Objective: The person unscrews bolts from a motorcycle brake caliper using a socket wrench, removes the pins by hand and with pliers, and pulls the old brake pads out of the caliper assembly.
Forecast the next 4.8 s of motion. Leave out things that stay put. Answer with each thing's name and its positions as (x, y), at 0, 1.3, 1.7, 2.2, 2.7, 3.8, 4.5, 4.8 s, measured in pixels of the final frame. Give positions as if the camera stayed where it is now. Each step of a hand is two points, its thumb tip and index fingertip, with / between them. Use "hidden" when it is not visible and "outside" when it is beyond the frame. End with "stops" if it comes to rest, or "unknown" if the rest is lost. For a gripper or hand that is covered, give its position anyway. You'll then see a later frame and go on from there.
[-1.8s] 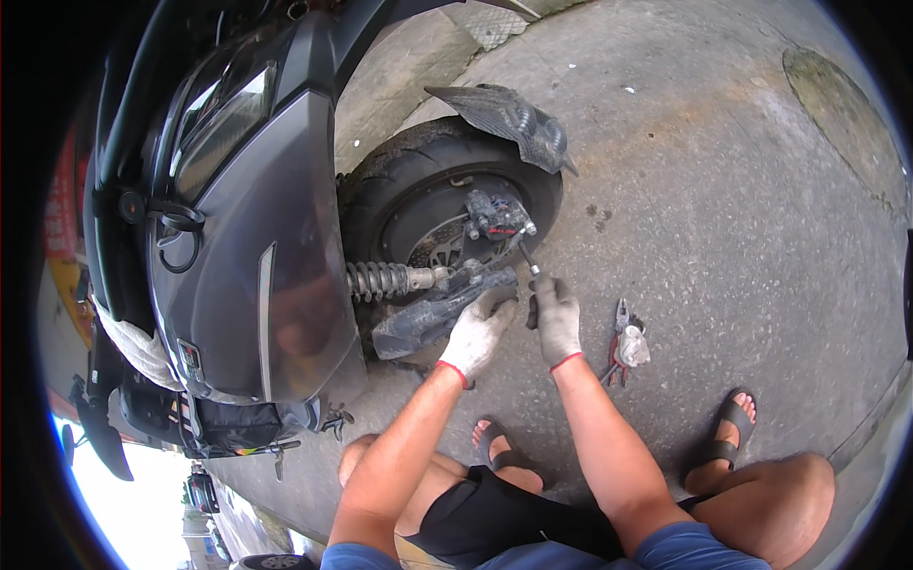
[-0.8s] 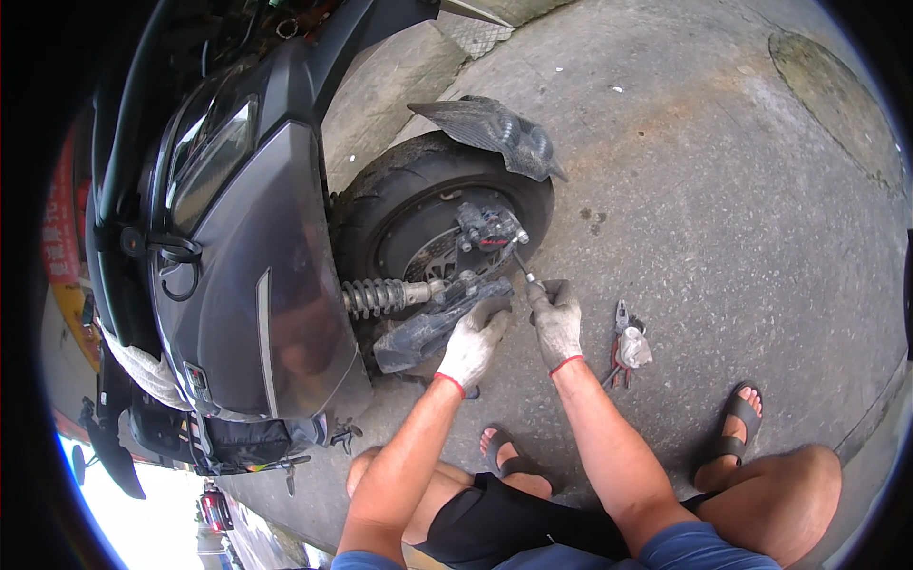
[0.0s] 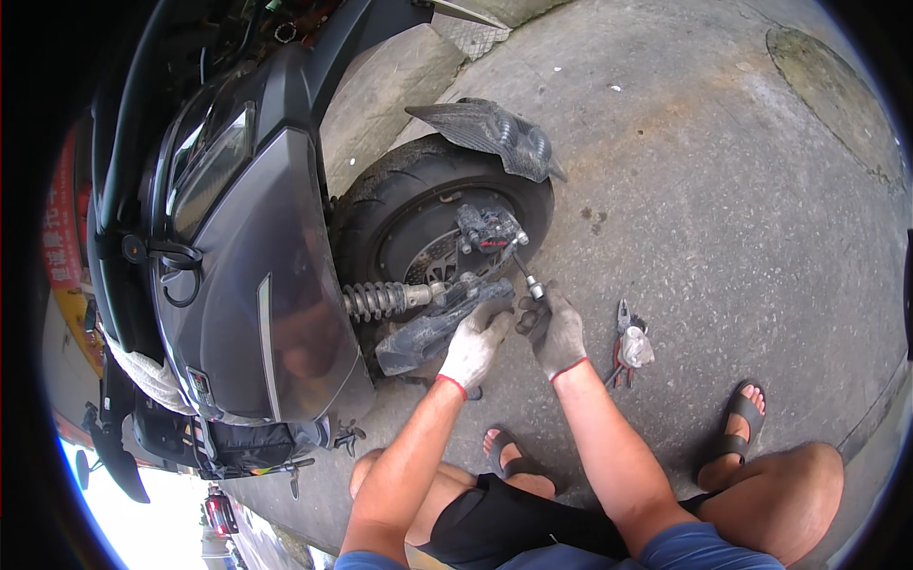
hex bit socket: (531, 281) (532, 281) (533, 278) (534, 278) (539, 282) (534, 279) (535, 287) (509, 307)
left hand: (507, 316)/(512, 306) (509, 318)/(514, 309) (509, 317)/(514, 307) (507, 318)/(511, 308) (510, 317)/(514, 307) (508, 317)/(513, 307) (506, 308)/(511, 301) (479, 285)/(495, 284)
right hand: (543, 284)/(534, 285) (541, 291)/(530, 289) (536, 291)/(533, 283) (540, 289)/(538, 280) (539, 289)/(535, 276) (536, 280)/(531, 270) (551, 303)/(541, 292) (527, 316)/(515, 310)

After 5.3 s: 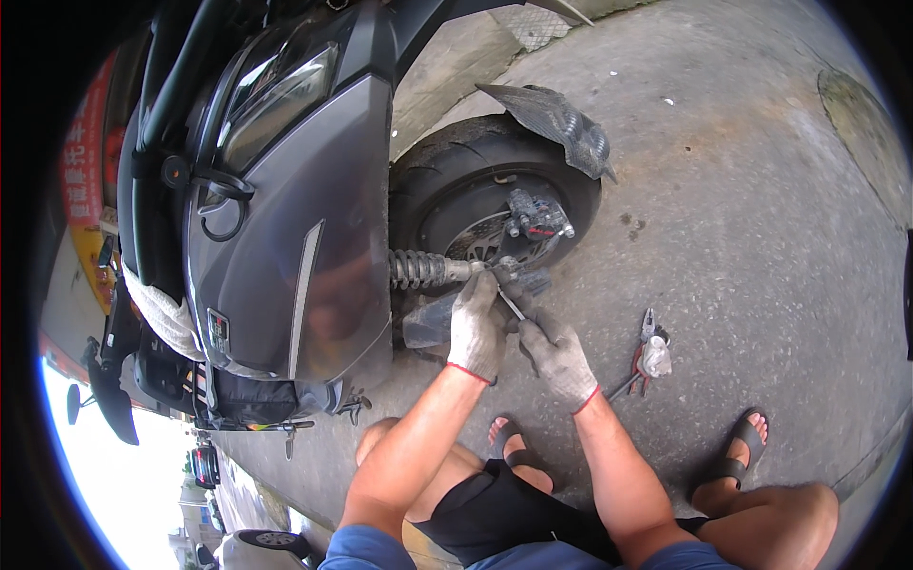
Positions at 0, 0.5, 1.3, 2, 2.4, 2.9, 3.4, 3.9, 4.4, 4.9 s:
hex bit socket: (514, 308) (504, 321) (543, 321) (555, 349) (555, 346) (552, 343) (554, 345) (543, 351) (546, 340) (541, 343)
L-shaped metal wrench: (629, 380) (629, 380) (629, 380) (629, 380) (627, 371) (583, 366) (582, 374) (585, 360) (577, 355) (590, 360)
crumpled white rag: (655, 358) (655, 358) (652, 357) (634, 401) (599, 408) stops
metal brake pad pin: hidden hidden (552, 302) (574, 336) (572, 338) (568, 341) (565, 344) (556, 348) (560, 337) (560, 332)
left hand: (487, 271)/(501, 276) (474, 271)/(490, 276) (543, 329)/(554, 329) (550, 358)/(547, 350) (543, 352)/(542, 346) (538, 344)/(541, 339) (538, 344)/(538, 337) (538, 350)/(528, 349) stops
right hand: (529, 322)/(518, 317) (511, 335)/(505, 334) (670, 321)/(674, 318) (646, 351)/(658, 359) (642, 323)/(639, 323) (584, 358)/(580, 356) (585, 360)/(586, 357) (583, 347)/(577, 349) (576, 356)/(570, 355) (587, 347)/(579, 351)

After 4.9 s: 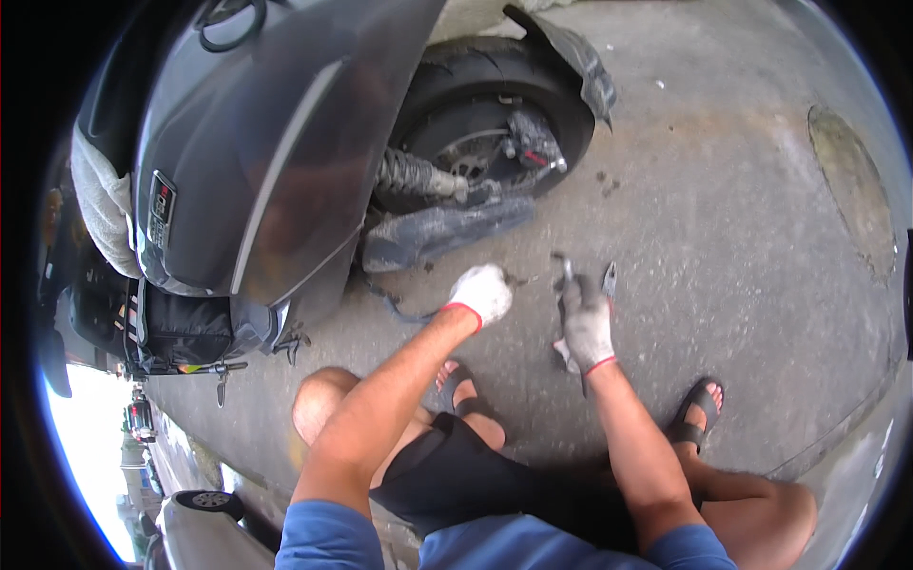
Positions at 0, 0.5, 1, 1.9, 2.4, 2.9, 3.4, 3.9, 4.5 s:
hex bit socket: (512, 281) (521, 271) (518, 273) (526, 274) (512, 265) (541, 284) (549, 283) (529, 288) (532, 295)
L-shaped metal wrench: (572, 299) (570, 285) (579, 293) (563, 299) (587, 285) (585, 286) (585, 293) (664, 306) (672, 338)
metal brake pad pin: (535, 271) (535, 266) (534, 264) (530, 259) (527, 256) (556, 276) (565, 276) (547, 271) (554, 281)
left hand: (510, 279)/(500, 286) (513, 272)/(504, 280) (512, 277)/(501, 272) (513, 292)/(507, 287) (507, 280)/(496, 279) (541, 292)/(533, 293) (548, 291)/(544, 290) (529, 303)/(524, 299) (534, 310)/(530, 309)
right hand: (569, 285)/(558, 290) (567, 286)/(553, 293) (575, 275)/(563, 284) (560, 292)/(552, 292) (584, 276)/(574, 283) (569, 266)/(559, 270) (575, 265)/(566, 271) (650, 301)/(662, 297) (608, 297)/(614, 295)

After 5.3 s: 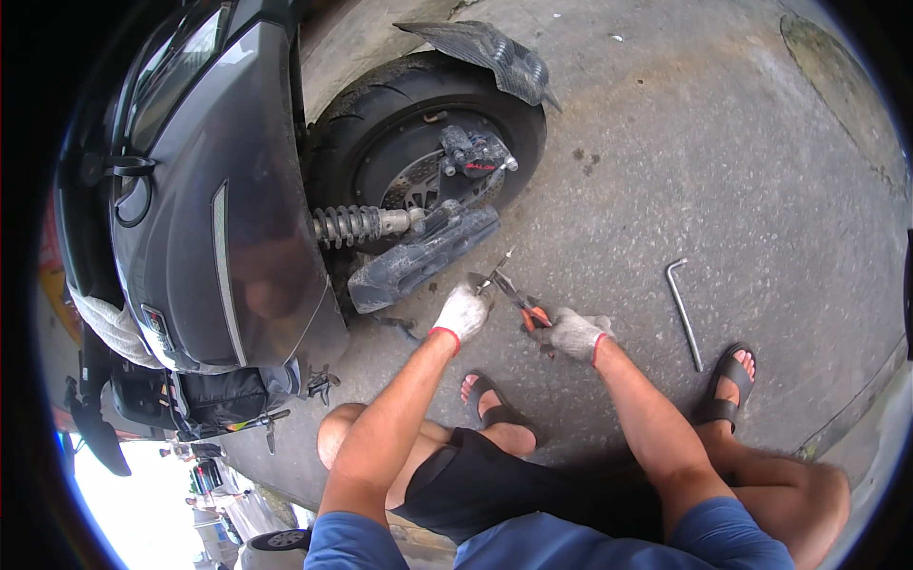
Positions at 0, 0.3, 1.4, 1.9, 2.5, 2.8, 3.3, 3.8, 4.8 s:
hex bit socket: (489, 278) (490, 284) (504, 289) (503, 284) (510, 286) (509, 295) (523, 305) (527, 302) (472, 257)
L-shaped metal wrench: (682, 311) (682, 311) (682, 311) (682, 311) (682, 311) (682, 311) (682, 311) (680, 288) (562, 320)
red-handled pliers: (525, 305) (517, 307) (546, 300) (532, 309) (574, 294) (578, 277) (611, 275) (606, 288) (606, 288)
metal brake pad pin: (508, 255) (512, 263) (524, 268) (517, 267) (611, 185) (659, 144) (726, 86) stops
left hand: (490, 287)/(486, 293) (487, 294)/(477, 291) (501, 293)/(495, 304) (499, 290)/(499, 310) (505, 295)/(501, 314) (505, 311)/(495, 325) (517, 319)/(506, 321) (521, 314)/(516, 318) (468, 243)/(481, 233)
right hand: (533, 340)/(527, 324) (530, 338)/(528, 319) (553, 333)/(543, 316) (552, 327)/(545, 310) (565, 326)/(551, 308) (572, 312)/(567, 294) (597, 302)/(607, 291) (669, 275)/(679, 270) (560, 258)/(553, 267)

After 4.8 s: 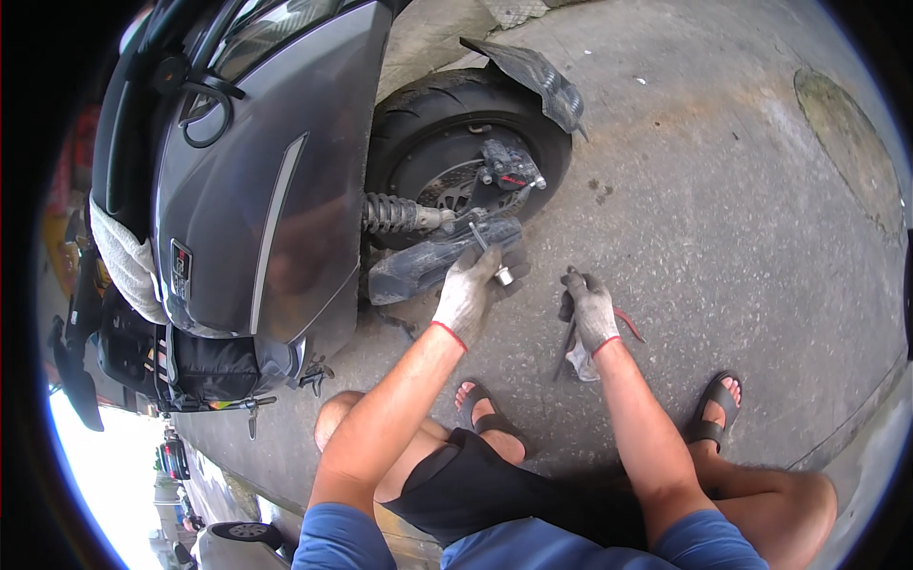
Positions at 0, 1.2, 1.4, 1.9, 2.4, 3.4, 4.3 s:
hex bit socket: (495, 262) (505, 222) (500, 223) (507, 223) (503, 223) (503, 217) (502, 225)
L-shaped metal wrench: (569, 331) (628, 341) stops
left hand: (494, 248)/(506, 241) (497, 195)/(504, 214) (493, 196)/(501, 213) (502, 203)/(512, 214) (500, 196)/(510, 208) (496, 200)/(509, 208) (493, 193)/(505, 199)
right hand: (571, 275)/(562, 283) (516, 215)/(503, 230) (510, 215)/(497, 231) (520, 217)/(498, 224) (506, 227)/(512, 215) (503, 226)/(505, 223) (500, 231)/(509, 220)

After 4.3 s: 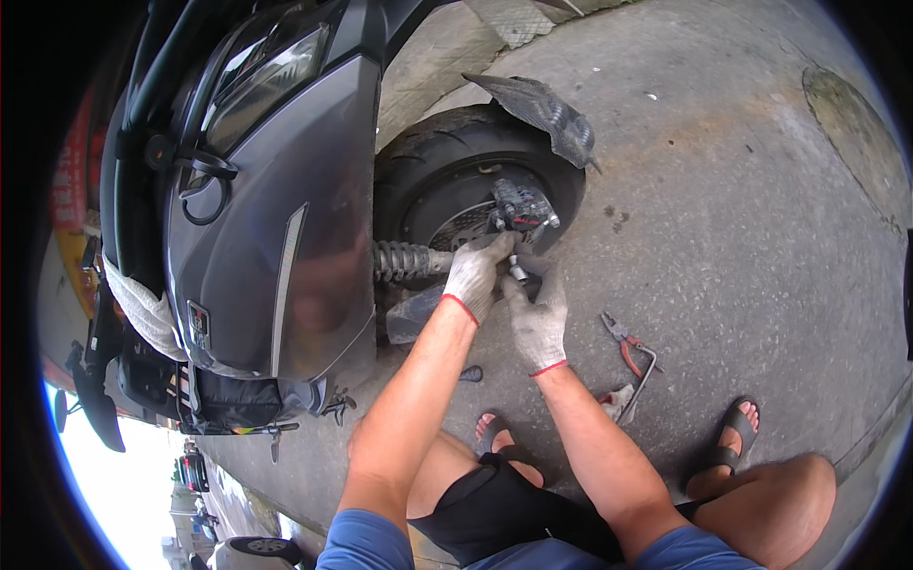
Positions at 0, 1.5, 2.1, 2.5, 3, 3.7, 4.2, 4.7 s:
hex bit socket: (515, 266) (516, 263) (517, 273) (515, 263) (557, 278) (666, 315) stops
metal brake pad pin: hidden hidden hidden (502, 227) (529, 240) (593, 267) (621, 280) (631, 284)
left hand: (505, 233)/(518, 239) (509, 239)/(524, 244) (507, 234)/(523, 238) (494, 227)/(512, 230) (528, 248)/(531, 249) (571, 332)/(570, 324) (618, 283)/(615, 276) (626, 292)/(627, 278)
right hand: (513, 275)/(521, 262) (524, 275)/(522, 266) (518, 276)/(526, 262) (513, 282)/(524, 268) (582, 280)/(580, 279) (685, 313)/(688, 308) (749, 201)/(754, 193) (754, 164)/(755, 156)

